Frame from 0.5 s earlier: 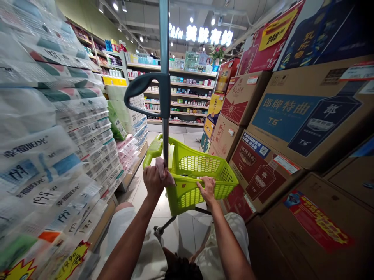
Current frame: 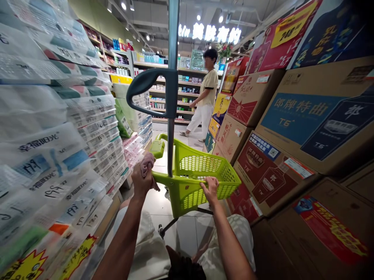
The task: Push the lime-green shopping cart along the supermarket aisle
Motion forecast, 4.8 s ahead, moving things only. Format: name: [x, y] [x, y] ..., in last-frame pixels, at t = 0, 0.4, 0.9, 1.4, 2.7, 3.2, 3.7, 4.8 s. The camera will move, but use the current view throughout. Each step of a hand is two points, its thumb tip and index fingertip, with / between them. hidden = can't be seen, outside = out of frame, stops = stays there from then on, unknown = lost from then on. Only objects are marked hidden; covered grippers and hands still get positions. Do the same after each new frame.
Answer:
lime-green shopping cart: [194, 177] [193, 172] [196, 168] [194, 170] [195, 171] [195, 170] [195, 169] [196, 167]
pink cleaning cloth: [147, 163] [154, 180] [175, 178] [174, 181] [153, 191] [151, 184] [157, 174] [177, 194]
left hand: [149, 166]/[148, 164] [158, 178]/[155, 176] [180, 177]/[174, 182] [175, 180]/[175, 183] [156, 178]/[161, 179] [156, 178]/[161, 177] [164, 179]/[164, 179] [188, 184]/[179, 186]
right hand: [202, 182]/[203, 183] [191, 185]/[187, 178] [199, 178]/[193, 182] [198, 179]/[193, 183] [191, 183]/[189, 183] [193, 183]/[190, 183] [193, 182]/[190, 182] [200, 183]/[193, 182]

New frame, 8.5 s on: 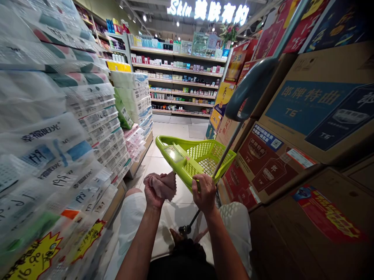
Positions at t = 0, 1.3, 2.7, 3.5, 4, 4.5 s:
pink cleaning cloth: hidden hidden [188, 155] [194, 162] [176, 165] [175, 172]
right hand: [194, 181]/[192, 180] [205, 180]/[207, 192] [215, 176]/[212, 186] [223, 177]/[217, 184] [223, 173]/[219, 181] [207, 169]/[209, 176]

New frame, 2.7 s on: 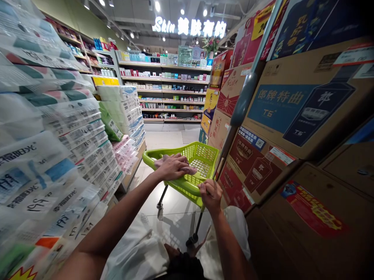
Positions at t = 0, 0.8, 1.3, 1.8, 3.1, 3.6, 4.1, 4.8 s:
lime-green shopping cart: [187, 170] [183, 171] [180, 172] [180, 170] [179, 173] [178, 171] [179, 172] [177, 169]
pink cleaning cloth: [175, 164] [181, 171] [165, 176] [164, 182] [149, 172] [149, 179] [150, 185] [164, 172]
left hand: [189, 170]/[188, 172] [189, 176]/[191, 171] [167, 179]/[164, 175] [168, 184]/[167, 180] [152, 172]/[151, 177] unknown
right hand: [202, 184]/[201, 194] [210, 183]/[206, 191] [211, 179]/[208, 188] [194, 177]/[197, 184] [200, 179]/[201, 186] [199, 178]/[200, 185] [200, 178]/[200, 185] [189, 172]/[188, 167]

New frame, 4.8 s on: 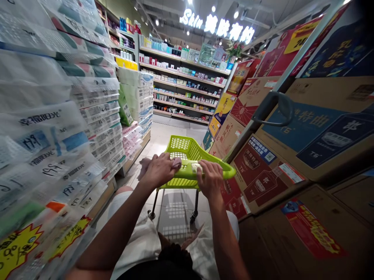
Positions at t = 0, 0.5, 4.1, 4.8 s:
pink cleaning cloth: [174, 163] [165, 174] [167, 172] [147, 172]
left hand: [176, 167]/[174, 170] [167, 174]/[168, 179] [166, 171]/[169, 171] [153, 171]/[147, 169]
right hand: [199, 169]/[198, 164] [197, 168]/[194, 164] [197, 180]/[191, 182] [198, 181]/[193, 183]

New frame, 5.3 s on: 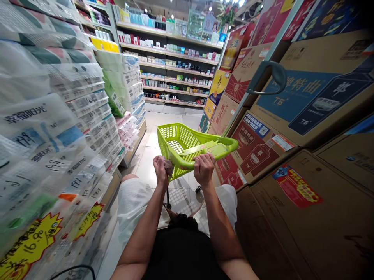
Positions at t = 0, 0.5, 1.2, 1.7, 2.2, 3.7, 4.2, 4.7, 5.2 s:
lime-green shopping cart: [187, 149] [187, 149] [188, 148] [190, 147] [192, 146] [198, 147] stops
pink cleaning cloth: [167, 165] [164, 164] [169, 164] [172, 164] [173, 164] [173, 160] [171, 158] stops
left hand: [160, 158]/[160, 157] [170, 163]/[163, 163] unknown

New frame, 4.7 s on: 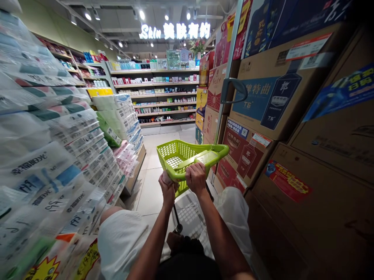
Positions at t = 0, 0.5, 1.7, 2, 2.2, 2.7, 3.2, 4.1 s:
lime-green shopping cart: [186, 162] [186, 162] [185, 166] [186, 165] [185, 165] [184, 167] [182, 169] [182, 170]
pink cleaning cloth: [166, 177] [166, 176] [172, 167] [180, 166] [183, 165] [183, 166] [177, 168] [170, 174]
right hand: [187, 169]/[185, 175] [188, 170]/[186, 175] [198, 170]/[196, 176] [207, 167]/[202, 167] [198, 168]/[197, 170] [207, 166]/[203, 169] [198, 166]/[197, 166] [192, 169]/[191, 168]

